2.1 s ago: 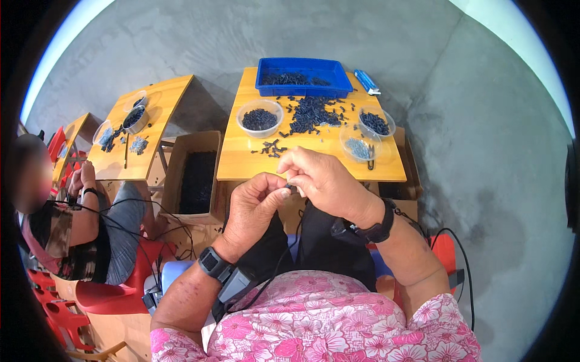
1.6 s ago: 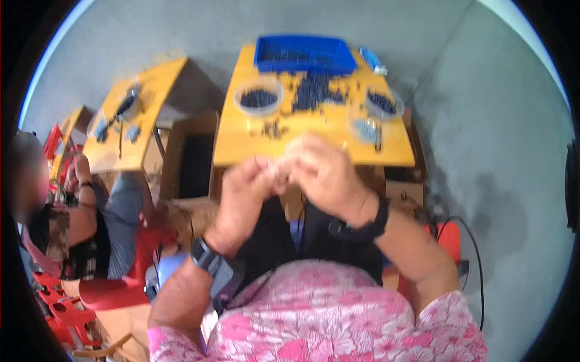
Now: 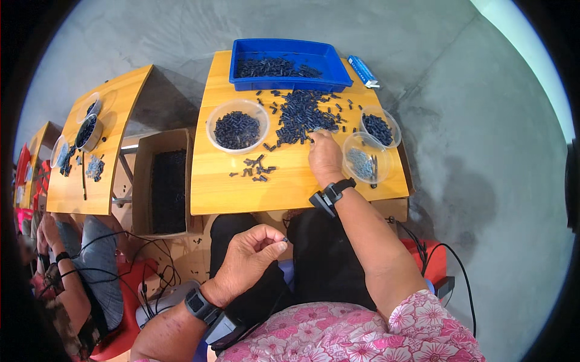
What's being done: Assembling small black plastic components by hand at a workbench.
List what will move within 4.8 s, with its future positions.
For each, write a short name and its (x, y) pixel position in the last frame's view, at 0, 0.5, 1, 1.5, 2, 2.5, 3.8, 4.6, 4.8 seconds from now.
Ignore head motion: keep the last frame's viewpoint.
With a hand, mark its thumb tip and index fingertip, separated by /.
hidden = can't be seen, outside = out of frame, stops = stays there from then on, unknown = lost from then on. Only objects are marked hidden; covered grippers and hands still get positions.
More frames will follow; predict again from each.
small black plastic sleeve: (285, 240) (285, 239) (284, 239) (285, 238) (285, 237) (283, 235) (276, 230) (274, 231) (271, 229)
small black plastic pin: hidden hidden hidden (308, 142) (307, 141) (310, 136) (278, 228) (272, 220) (271, 218)
left hand: (283, 245)/(284, 244) (283, 245)/(283, 244) (284, 244)/(284, 243) (284, 243)/(284, 242) (283, 243)/(283, 241) (282, 240)/(281, 240) (275, 239)/(277, 234) (272, 233)/(274, 231) (271, 232)/(272, 231)
right hand: (314, 143)/(312, 136) (314, 143)/(311, 138) (313, 143)/(312, 140) (314, 145)/(310, 140) (314, 143)/(312, 139) (307, 138)/(309, 136) (289, 221)/(279, 224) (288, 227)/(273, 229) (285, 229)/(270, 229)

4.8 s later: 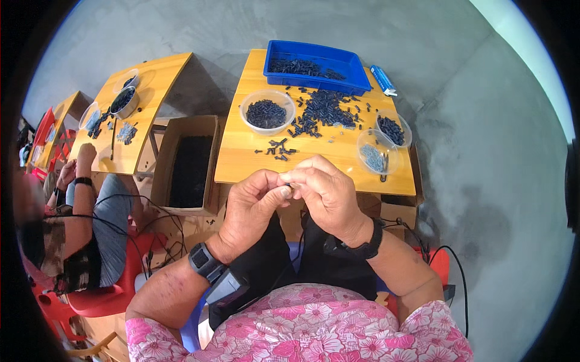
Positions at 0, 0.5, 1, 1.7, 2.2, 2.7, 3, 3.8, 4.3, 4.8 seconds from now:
left hand: (287, 190)/(288, 190) (284, 186)/(286, 185) (284, 189)/(287, 187) (283, 190)/(283, 184) (293, 197)/(287, 169) (298, 203)/(288, 176) (297, 201)/(287, 174) (297, 195)/(291, 175) (272, 182)/(281, 177) (169, 157)/(168, 157)
right hand: (301, 186)/(287, 181) (303, 176)/(291, 167) (300, 183)/(291, 176) (293, 177)/(285, 195) (284, 191)/(280, 183) (282, 198)/(278, 180) (282, 197)/(278, 180) (286, 195)/(281, 180) (285, 199)/(282, 182) (306, 180)/(301, 175)

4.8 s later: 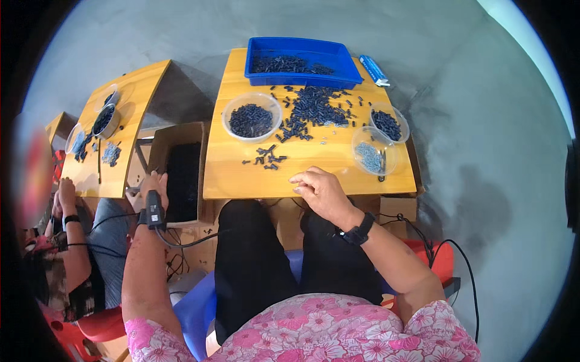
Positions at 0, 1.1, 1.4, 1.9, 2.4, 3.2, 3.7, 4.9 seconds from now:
small black plastic sleeve: hidden (316, 141) (315, 146) (299, 191) (299, 204) (299, 205) (297, 206) (291, 216)
left hand: (167, 166)/(167, 166) (283, 204)/(290, 200) (285, 200)/(293, 194) (293, 194)/(295, 190) (290, 206)/(299, 203) (287, 206)/(296, 208) (283, 205)/(294, 208) (288, 216)/(294, 212)
right hand: (308, 187)/(303, 182) (320, 142)/(319, 141) (323, 150)/(323, 144) (306, 193)/(305, 184) (311, 208)/(306, 201) (307, 211)/(309, 204) (307, 212)/(312, 208) (298, 217)/(296, 212)

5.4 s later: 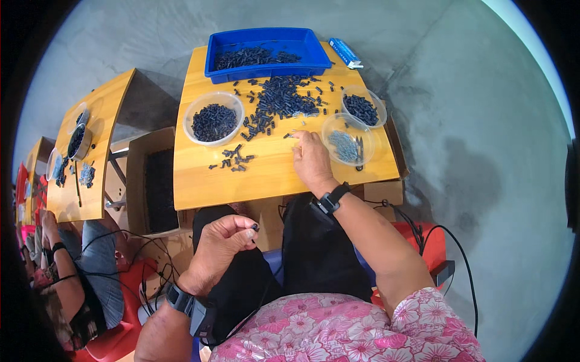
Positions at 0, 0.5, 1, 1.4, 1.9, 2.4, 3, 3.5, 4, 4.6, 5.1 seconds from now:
small black plastic sleeve: (256, 227) (259, 231) (260, 229) (262, 230) (262, 230) (262, 230) (263, 230) (263, 230) (262, 229) (247, 213) hidden
tiny silver metal spring: hidden hidden (294, 138) (292, 139) (288, 142) (288, 142) (289, 139) (287, 140) (284, 141) (276, 143) (279, 147)
right hand: (295, 149)/(296, 137) (297, 139)/(298, 135) (300, 135)/(299, 132) (298, 138)/(297, 136) (298, 136)/(298, 134) (294, 141)/(287, 138) (296, 141)/(292, 137) (290, 138)/(289, 136) (289, 140)/(286, 137) (281, 143)/(277, 141) (284, 149)/(278, 146)

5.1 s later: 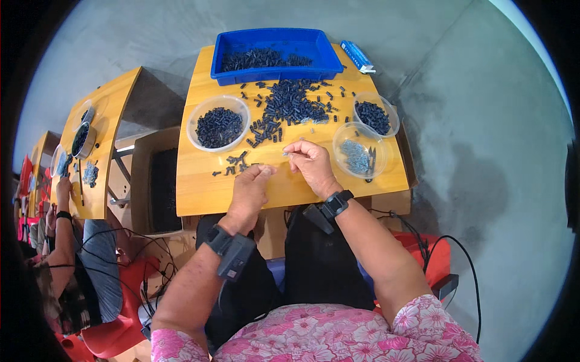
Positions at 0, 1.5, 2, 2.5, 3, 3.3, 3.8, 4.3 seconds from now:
left hand: (270, 173)/(275, 175) (277, 162)/(277, 163) (277, 161)/(282, 164) (278, 161)/(280, 162) (271, 157)/(277, 162) (269, 158)/(275, 164) stops
right hand: (291, 156)/(285, 153) (292, 160)/(285, 145) (292, 159)/(287, 142) (291, 158)/(284, 142) (296, 153)/(290, 135) (300, 147)/(292, 130) (301, 149)/(297, 137) (301, 150)/(299, 144)

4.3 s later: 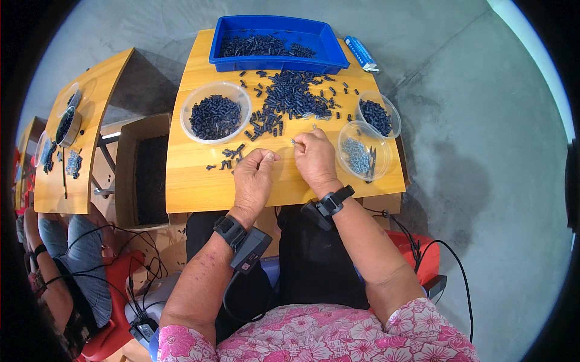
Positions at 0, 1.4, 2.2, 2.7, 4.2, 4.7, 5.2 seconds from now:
tiny silver metal spring: (294, 142) (283, 154) (280, 154) (286, 147) (283, 147) hidden hidden
right hand: (301, 145)/(299, 139) (290, 153)/(290, 149) (286, 153)/(285, 153) (293, 146)/(288, 148) (290, 146)/(283, 142) (297, 145)/(297, 135) (313, 134)/(316, 123)

